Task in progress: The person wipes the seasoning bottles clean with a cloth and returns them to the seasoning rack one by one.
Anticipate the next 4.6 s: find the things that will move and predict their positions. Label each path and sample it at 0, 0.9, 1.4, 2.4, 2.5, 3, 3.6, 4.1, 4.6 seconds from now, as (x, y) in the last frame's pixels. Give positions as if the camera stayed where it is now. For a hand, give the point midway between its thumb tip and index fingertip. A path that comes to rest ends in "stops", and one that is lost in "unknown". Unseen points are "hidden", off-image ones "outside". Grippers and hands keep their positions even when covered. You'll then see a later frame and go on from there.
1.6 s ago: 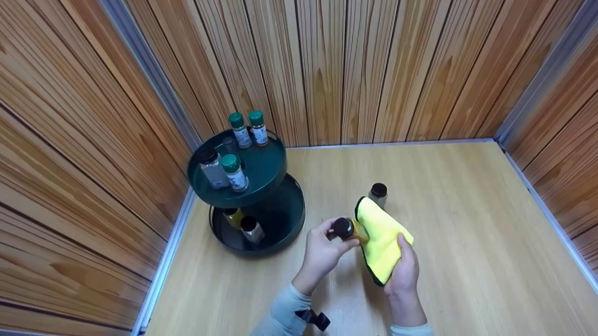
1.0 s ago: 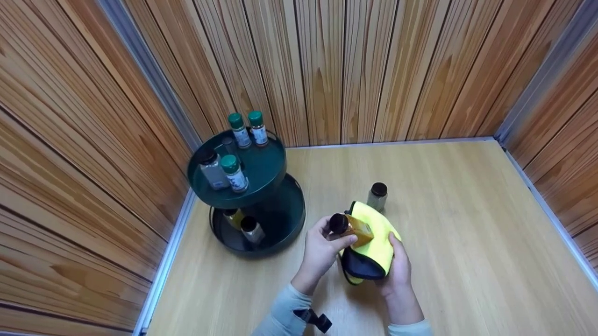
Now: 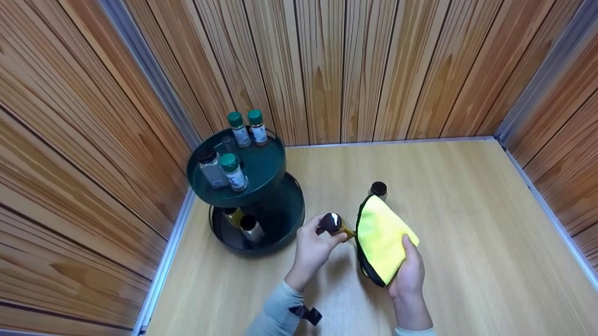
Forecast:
black-capped bottle of orange spice: (336, 226) (299, 210) (286, 207) (278, 211) (278, 211) (275, 212) stops
yellow cloth with black trim: (383, 240) (386, 244) (389, 244) (392, 246) stops
left hand: (346, 228) (307, 208) (293, 206) (286, 208) (286, 208) (282, 209) stops
right hand: (404, 231) (405, 238) (408, 239) (412, 239) (413, 239) stops

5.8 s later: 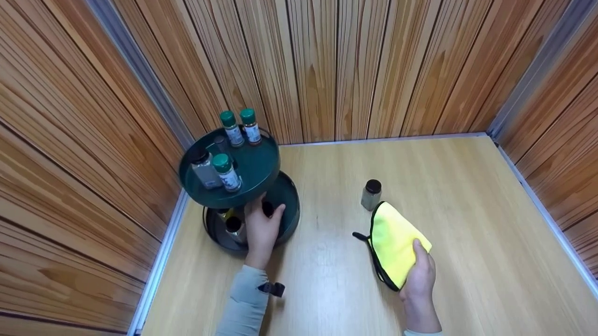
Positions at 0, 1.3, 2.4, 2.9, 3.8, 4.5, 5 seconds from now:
black-capped bottle of greenish spice: (371, 194) (371, 194) (372, 192) (372, 191) (365, 189) (359, 205) (352, 230)
yellow cloth with black trim: (395, 245) (400, 245) (401, 246) (401, 246) (401, 245) (409, 241) (408, 239)
left hand: (279, 198) (352, 194) (375, 192) (380, 192) (373, 191) (370, 208) (362, 232)
right hand: (415, 239) (420, 240) (421, 240) (422, 241) (421, 240) (430, 237) (428, 233)

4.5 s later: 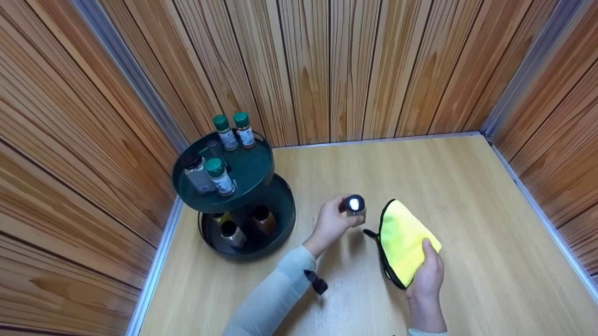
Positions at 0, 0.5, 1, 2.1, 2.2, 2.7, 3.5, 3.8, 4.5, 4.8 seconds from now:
black-capped bottle of greenish spice: (354, 207) (347, 232) (348, 238) (348, 240) (348, 239) hidden hidden hidden hidden hidden
yellow cloth with black trim: (405, 242) (403, 240) (399, 237) (374, 230) (364, 230) (353, 225) (354, 226) (350, 239) (347, 228) (351, 239)
left hand: (365, 209) (357, 234) (358, 240) (357, 243) (357, 243) (349, 232) (349, 232) (350, 243) (351, 238) (353, 244)
right hand: (425, 237) (423, 234) (418, 232) (386, 223) (371, 223) (339, 242) (339, 240) (357, 250) (345, 245) (362, 242)

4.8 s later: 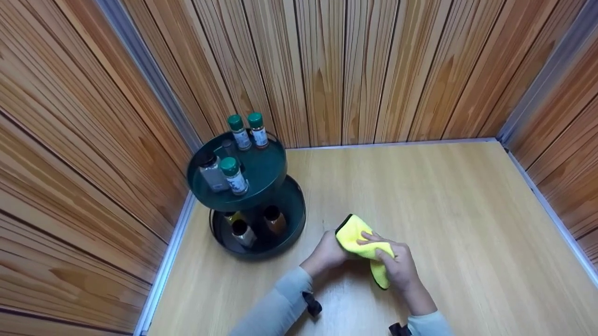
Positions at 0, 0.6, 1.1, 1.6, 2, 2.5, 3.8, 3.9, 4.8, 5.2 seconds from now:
yellow cloth with black trim: (362, 243) (375, 247) (376, 246) (378, 242) (375, 247) (387, 243) (369, 246) (372, 245) (373, 239) (371, 250)
right hand: (373, 246) (388, 240) (389, 241) (393, 236) (388, 241) (404, 237) (381, 240) (383, 237) (388, 235) (385, 243)

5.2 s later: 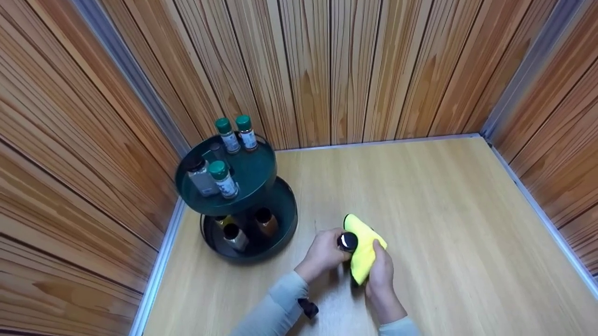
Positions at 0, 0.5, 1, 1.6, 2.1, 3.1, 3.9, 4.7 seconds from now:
yellow cloth with black trim: (363, 247) (371, 236) (376, 234) (365, 237) (366, 239) (364, 244) (375, 238) (382, 235)
right hand: (377, 241) (387, 229) (393, 227) (378, 233) (378, 232) (374, 240) (393, 229) (401, 226)

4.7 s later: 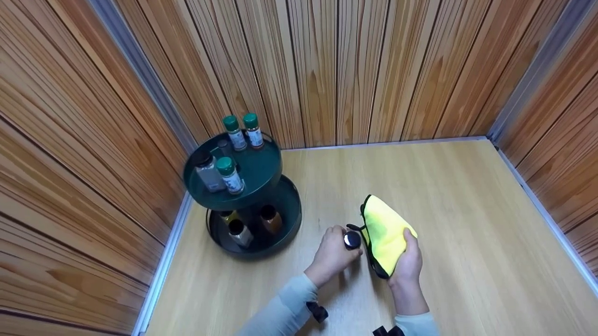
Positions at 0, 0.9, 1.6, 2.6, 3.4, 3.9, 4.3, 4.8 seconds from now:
black-capped bottle of greenish spice: (352, 241) (351, 239) (350, 240) (350, 241) (344, 229) (346, 223) (351, 225) (349, 220)
yellow cloth with black trim: (385, 234) (366, 242) (368, 243) (371, 235) (380, 236) (371, 238) (368, 242) (368, 246)
left hand: (358, 244) (357, 246) (358, 245) (358, 246) (350, 230) (351, 222) stops
right hand: (404, 226) (377, 235) (380, 237) (386, 227) (391, 233) (377, 240) (384, 226) (388, 231)

